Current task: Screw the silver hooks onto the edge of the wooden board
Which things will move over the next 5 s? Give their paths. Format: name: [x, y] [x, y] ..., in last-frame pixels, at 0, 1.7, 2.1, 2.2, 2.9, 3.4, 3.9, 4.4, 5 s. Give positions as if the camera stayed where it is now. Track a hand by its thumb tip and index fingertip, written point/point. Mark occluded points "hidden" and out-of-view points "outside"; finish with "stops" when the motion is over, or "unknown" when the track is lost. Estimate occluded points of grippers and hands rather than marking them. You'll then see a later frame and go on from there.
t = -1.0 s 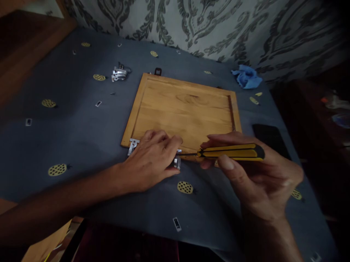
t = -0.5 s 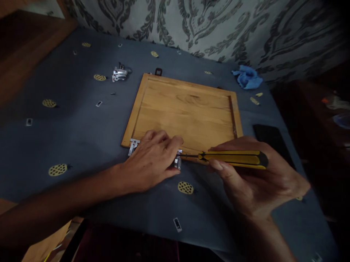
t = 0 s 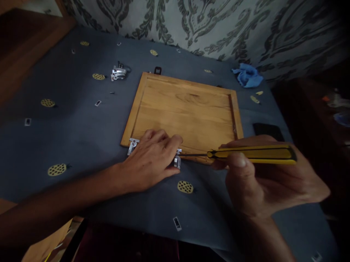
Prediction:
yellow and black screwdriver: [241, 154] hidden [238, 158] [235, 157] [229, 157] [260, 150] [223, 147] [234, 149] [223, 150]

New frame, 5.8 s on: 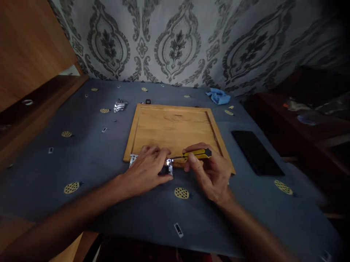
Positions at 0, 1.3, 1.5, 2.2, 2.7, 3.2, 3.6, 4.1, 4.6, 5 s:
left hand: [171, 176]/[171, 158] [170, 176]/[169, 158] [170, 176]/[170, 158] [171, 177]/[170, 159] [168, 182]/[168, 150] [141, 177]/[152, 143] [146, 177]/[155, 145] [152, 174]/[161, 147] [164, 180]/[169, 149] [172, 178]/[173, 151]
right hand: [189, 156]/[185, 157] [186, 155]/[177, 158] [186, 156]/[178, 162] [188, 158]/[183, 172] [187, 159]/[180, 168] [188, 158]/[181, 167] [187, 159]/[179, 162] [187, 161]/[178, 163] [187, 160]/[184, 172] [187, 159]/[185, 170]

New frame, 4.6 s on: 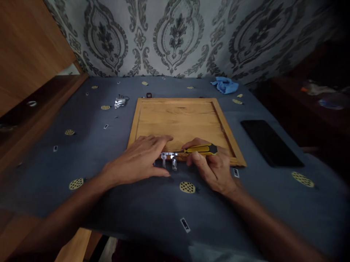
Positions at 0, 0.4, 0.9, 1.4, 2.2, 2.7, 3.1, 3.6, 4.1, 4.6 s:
yellow and black screwdriver: [197, 150] [198, 149] [203, 147] [207, 144] [205, 146] [202, 145] [200, 146] [197, 143] [196, 148] [199, 148]
left hand: [168, 174]/[172, 142] [176, 172]/[177, 143] [176, 171]/[175, 147] [176, 171]/[174, 151] stops
right hand: [191, 151]/[189, 164] [192, 150]/[190, 162] [196, 148]/[187, 156] [199, 144]/[188, 153] [194, 149]/[185, 152] [191, 150]/[185, 153] [184, 154]/[184, 154] [185, 152]/[181, 152] [180, 155]/[181, 155] [183, 152]/[182, 151]

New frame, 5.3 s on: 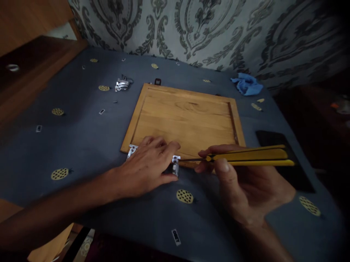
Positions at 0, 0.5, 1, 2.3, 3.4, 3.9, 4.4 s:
yellow and black screwdriver: [240, 156] [220, 156] [217, 160] [218, 166] [227, 155] [213, 154] [213, 155]
left hand: [176, 177]/[177, 156] [176, 177]/[176, 156] [176, 177]/[176, 156] [176, 176]/[177, 155] [179, 180]/[177, 156] [177, 179]/[179, 154] [136, 125]/[135, 116]
right hand: [209, 160]/[205, 159] [197, 160]/[195, 155] [196, 164]/[191, 165] [196, 166]/[188, 156] [204, 156]/[201, 152] [199, 155]/[195, 159] [203, 157]/[200, 163]

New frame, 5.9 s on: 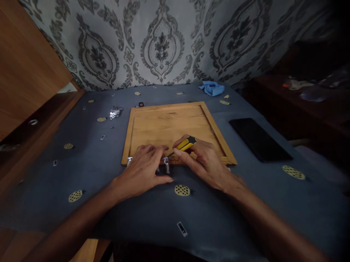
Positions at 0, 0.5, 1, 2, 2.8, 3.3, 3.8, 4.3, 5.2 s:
yellow and black screwdriver: [182, 146] [183, 147] [190, 145] [181, 145] [204, 142] [186, 147] [182, 147] [180, 149] [175, 147]
right hand: [175, 150]/[175, 154] [175, 150]/[175, 153] [178, 149]/[176, 152] [171, 152]/[167, 147] [184, 147]/[180, 152] [174, 152]/[173, 154] [171, 155]/[170, 157] [169, 158]/[167, 155] [167, 154]/[167, 149]

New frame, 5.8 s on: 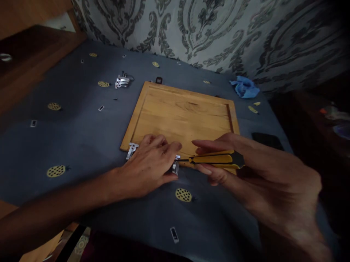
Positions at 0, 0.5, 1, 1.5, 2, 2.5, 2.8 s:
yellow and black screwdriver: [213, 159] [244, 155] [235, 156] [223, 155] [223, 147] [222, 159] [240, 155]
right hand: [194, 163]/[192, 146] [220, 155]/[221, 142] [210, 158]/[213, 150] [206, 155]/[208, 151] [211, 142]/[212, 143] [197, 157]/[202, 153] [215, 148]/[221, 150]

